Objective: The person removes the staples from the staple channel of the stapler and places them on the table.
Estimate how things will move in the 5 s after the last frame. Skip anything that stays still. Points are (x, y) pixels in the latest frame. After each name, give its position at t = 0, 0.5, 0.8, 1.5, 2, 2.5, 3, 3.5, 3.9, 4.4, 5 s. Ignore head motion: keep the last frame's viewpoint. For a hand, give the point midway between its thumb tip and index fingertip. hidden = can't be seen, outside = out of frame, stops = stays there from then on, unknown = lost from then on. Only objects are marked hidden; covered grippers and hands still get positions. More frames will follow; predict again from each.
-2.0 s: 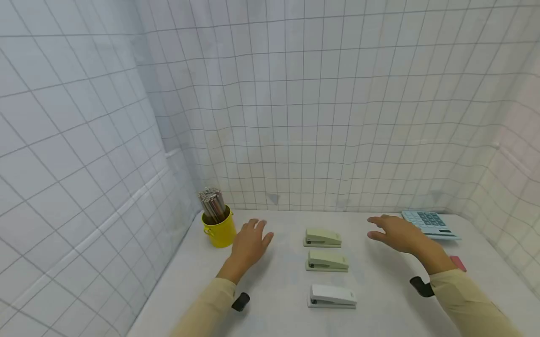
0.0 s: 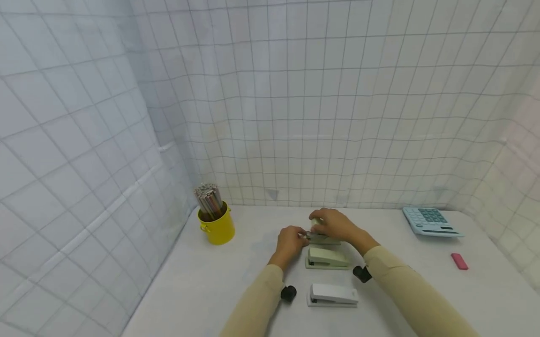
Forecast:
pale green stapler: (322, 235) (324, 235) (325, 236) (331, 236) stops
right hand: (301, 224) (310, 220) (318, 216) (344, 217) (358, 229) (358, 230) (315, 225) (310, 233) (308, 237) (308, 237) (305, 231)

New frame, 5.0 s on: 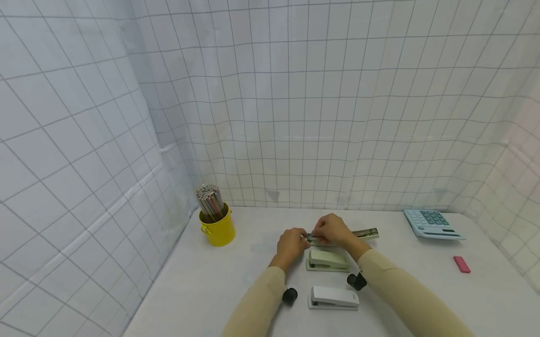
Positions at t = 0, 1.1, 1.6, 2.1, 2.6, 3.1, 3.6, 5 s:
silver strip of staples: (312, 235) (363, 231) (380, 252) stops
left hand: (300, 241) (300, 240) (300, 241) (300, 240) (300, 241) (296, 240) (302, 266) (302, 265)
right hand: (306, 233) (352, 228) (373, 250) (371, 254) (377, 244) (359, 229) (315, 249) (305, 252)

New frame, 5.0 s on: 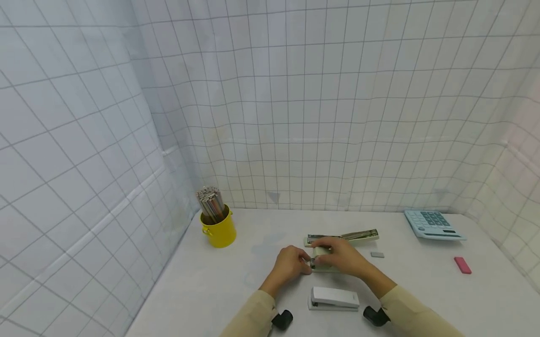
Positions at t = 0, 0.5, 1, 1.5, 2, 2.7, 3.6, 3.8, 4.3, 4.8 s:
pale green stapler: (326, 261) (328, 263) (332, 263) (339, 264) stops
silver strip of staples: hidden hidden (317, 261) (317, 261) (317, 261) (317, 261) (313, 260) (313, 260) (312, 260) (349, 254)
right hand: (304, 252) (316, 245) (335, 241) (359, 245) (371, 259) (312, 260) (307, 260) (305, 260) (304, 260) (339, 253)

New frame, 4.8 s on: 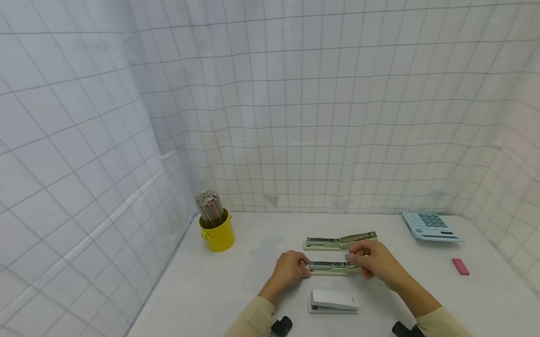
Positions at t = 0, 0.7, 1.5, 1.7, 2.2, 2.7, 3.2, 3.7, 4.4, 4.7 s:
silver strip of staples: (348, 256) (384, 282) (383, 285) stops
left hand: (300, 268) (301, 268) (301, 268) (301, 269) (301, 290) (305, 307) stops
right hand: (339, 255) (376, 283) (377, 287) (377, 286) (339, 280) (301, 298) (300, 301) (309, 291) (338, 281) (354, 281)

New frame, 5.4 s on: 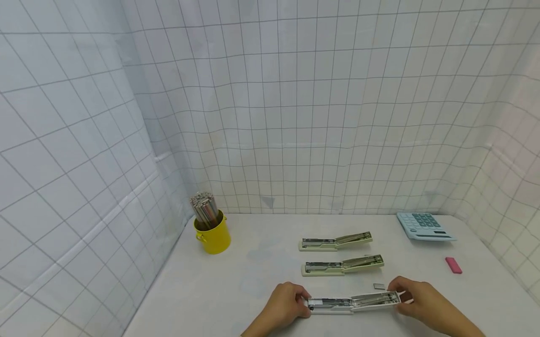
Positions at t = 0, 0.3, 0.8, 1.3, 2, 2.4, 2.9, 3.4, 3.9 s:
silver strip of staples: (315, 302) (315, 302) (315, 302) (315, 302) (315, 302) (315, 302) (314, 301) (315, 300) (368, 302)
right hand: (381, 300) (370, 287) (312, 303) (311, 305) (312, 306) (313, 303) (307, 298) (310, 297) (361, 301)

